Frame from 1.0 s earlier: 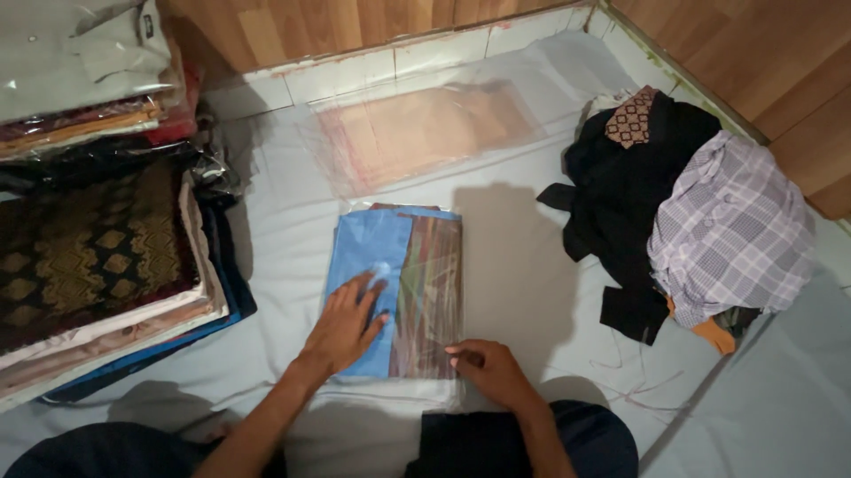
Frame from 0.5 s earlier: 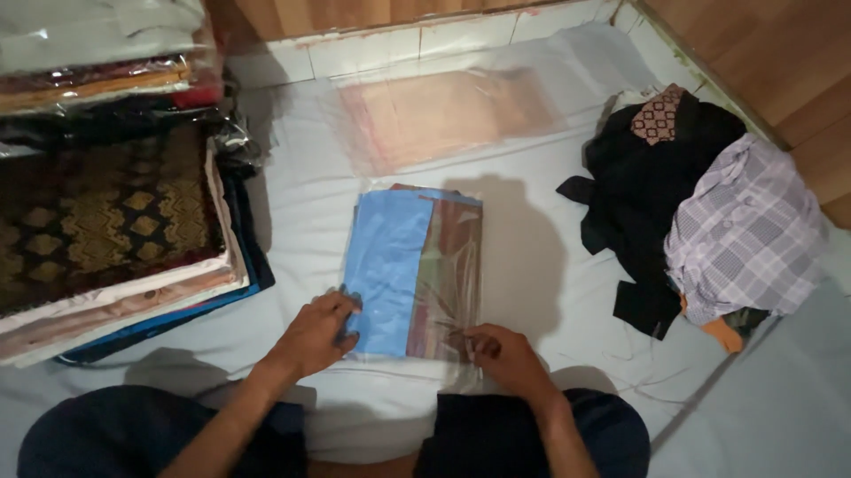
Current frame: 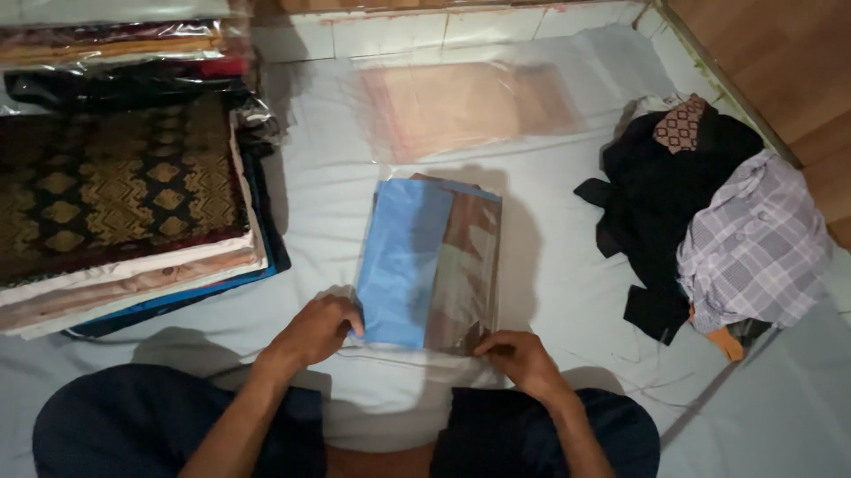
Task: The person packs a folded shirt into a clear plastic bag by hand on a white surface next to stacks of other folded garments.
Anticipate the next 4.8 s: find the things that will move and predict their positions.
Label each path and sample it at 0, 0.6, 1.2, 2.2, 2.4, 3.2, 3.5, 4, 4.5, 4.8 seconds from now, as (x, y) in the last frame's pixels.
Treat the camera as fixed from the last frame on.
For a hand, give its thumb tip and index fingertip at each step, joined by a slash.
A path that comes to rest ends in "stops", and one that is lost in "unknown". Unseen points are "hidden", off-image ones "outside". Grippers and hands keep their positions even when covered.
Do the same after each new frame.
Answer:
blue and brown folded shirt in clear plastic bag: (431, 266) (429, 267) (429, 265) (429, 263) (429, 262) (430, 262) (429, 262) (428, 261) (429, 262) (435, 238)
left hand: (342, 322)/(366, 335) (324, 335)/(352, 345) (344, 333)/(353, 341) (340, 338)/(344, 338) (342, 335)/(350, 332) (352, 332)/(349, 328) (351, 329)/(348, 329) (349, 333)/(349, 327) (355, 331)/(359, 327) (364, 320)/(374, 297)
right hand: (485, 356)/(478, 357) (504, 368)/(485, 364) (495, 373)/(485, 368) (490, 368)/(487, 359) (494, 365)/(490, 358) (494, 359)/(490, 353) (494, 359)/(492, 357) (494, 360)/(491, 360) (499, 354)/(486, 343) (505, 339)/(494, 323)

